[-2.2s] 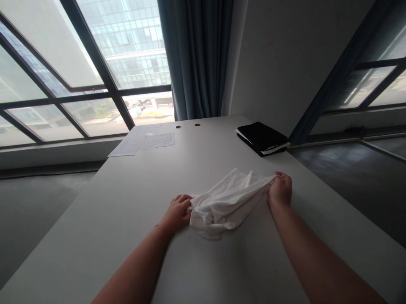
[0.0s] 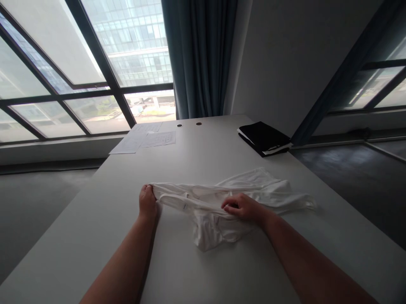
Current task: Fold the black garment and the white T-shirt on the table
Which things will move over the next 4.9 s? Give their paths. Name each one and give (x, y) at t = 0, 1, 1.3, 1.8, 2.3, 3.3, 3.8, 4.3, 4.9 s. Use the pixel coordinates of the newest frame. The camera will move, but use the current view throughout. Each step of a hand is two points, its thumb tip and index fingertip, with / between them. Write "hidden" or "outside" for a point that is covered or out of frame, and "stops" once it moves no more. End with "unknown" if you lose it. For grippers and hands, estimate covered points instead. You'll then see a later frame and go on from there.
white T-shirt: (227, 207) (237, 207) (237, 207) (221, 200) (211, 220) (195, 188) (197, 189) (190, 188) (194, 213)
left hand: (152, 184)/(153, 189) (208, 230)/(197, 230) (209, 229)/(211, 211) (161, 190)/(167, 187) (198, 206)/(191, 192) (190, 203)/(192, 191) (191, 205)/(192, 191) (175, 241)/(180, 229) (148, 258)/(152, 255)
right hand: (225, 209)/(223, 211) (238, 185)/(238, 176) (240, 183)/(242, 174) (238, 187)/(242, 181) (203, 196)/(203, 188) (261, 166)/(263, 159) (226, 173)/(227, 167) (207, 231)/(193, 228) (256, 246)/(254, 253)

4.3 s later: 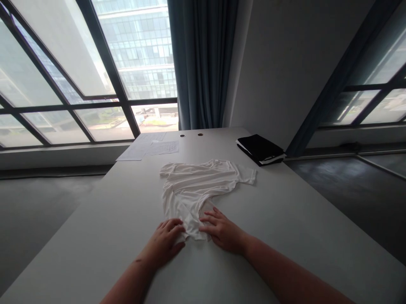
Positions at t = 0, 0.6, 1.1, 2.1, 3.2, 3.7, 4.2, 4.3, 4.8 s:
white T-shirt: (195, 193) (200, 214) (209, 226) (212, 240) (193, 219) stops
left hand: (181, 243)/(186, 231) (158, 256)/(161, 254) outside/(168, 291) outside (160, 178)/(160, 177) (158, 176)/(157, 169) (171, 179)/(171, 173) (173, 181)/(172, 175) (163, 177)/(161, 174)
right hand: (211, 233)/(198, 231) (256, 244)/(255, 251) outside/(271, 297) outside (196, 171)/(197, 166) (195, 170)/(196, 168) (194, 171)/(192, 166) stops

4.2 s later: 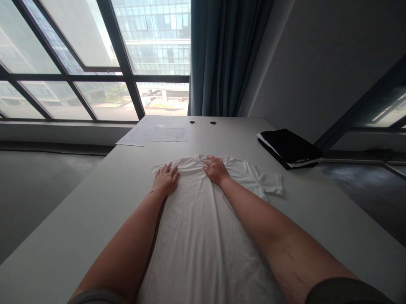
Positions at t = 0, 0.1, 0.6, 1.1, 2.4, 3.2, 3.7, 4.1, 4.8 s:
white T-shirt: (202, 224) (201, 224) (202, 222) (200, 220) (206, 217) (211, 220) stops
left hand: (177, 173)/(177, 166) (179, 176)/(177, 168) (167, 170)/(165, 166) (166, 171)/(162, 165) (173, 171)/(170, 164) (165, 170)/(161, 165) (151, 174)/(144, 170) (150, 171)/(149, 170) (151, 168)/(148, 164)
right hand: (204, 167)/(203, 160) (202, 168)/(202, 160) (201, 167)/(199, 158) (196, 163)/(194, 158) (225, 166)/(227, 159) (262, 180)/(262, 173) (272, 179)/(279, 177) (275, 176)/(276, 175) (271, 175)/(270, 176)

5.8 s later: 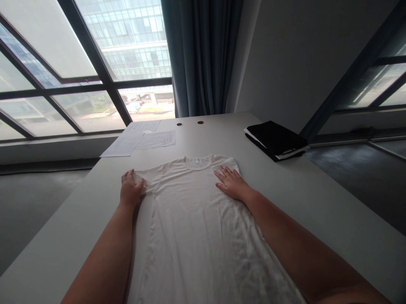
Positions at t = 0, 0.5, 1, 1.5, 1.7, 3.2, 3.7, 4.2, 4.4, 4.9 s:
white T-shirt: (200, 221) (200, 222) (200, 223) (201, 223) (202, 224) (203, 221) (205, 220) (209, 220) stops
left hand: (142, 179)/(135, 170) (150, 174)/(142, 160) (174, 189)/(173, 176) (171, 182)/(172, 182) (177, 187)/(178, 187) (176, 173)/(171, 167) (176, 171)/(168, 165) (180, 167)/(171, 160) (180, 165)/(171, 159) (179, 164)/(171, 157)

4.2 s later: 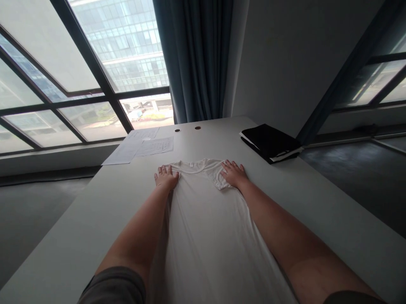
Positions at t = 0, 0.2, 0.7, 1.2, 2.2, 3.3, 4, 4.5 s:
white T-shirt: (206, 224) (207, 225) (207, 223) (205, 224) (205, 236) (201, 229) (199, 238) (197, 244)
left hand: (177, 171)/(169, 165) (177, 170)/(169, 164) (176, 168)/(169, 163) (175, 169)/(170, 163) (170, 208)/(171, 194) (155, 240)/(159, 222) outside/(157, 274) outside/(127, 303)
right hand: (221, 171)/(222, 163) (220, 169)/(222, 160) (219, 165)/(220, 157) (226, 168)/(224, 160) (232, 196)/(228, 184) (237, 216)/(228, 204) (244, 279)/(232, 251) (244, 279)/(233, 251)

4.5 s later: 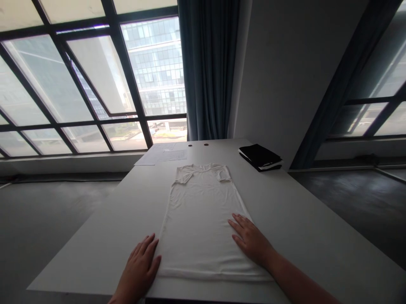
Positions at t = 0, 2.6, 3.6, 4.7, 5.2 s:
white T-shirt: (203, 211) (211, 205) (212, 203) (202, 204) (201, 203)
left hand: (156, 254)/(158, 240) (201, 253)/(199, 249) (212, 241)/(216, 231) (194, 264)/(199, 254) (202, 256)/(198, 247)
right hand: (233, 234)/(227, 220) (201, 169)/(201, 166) (227, 166)/(226, 165) (202, 166)/(203, 164) (204, 164)/(204, 161)

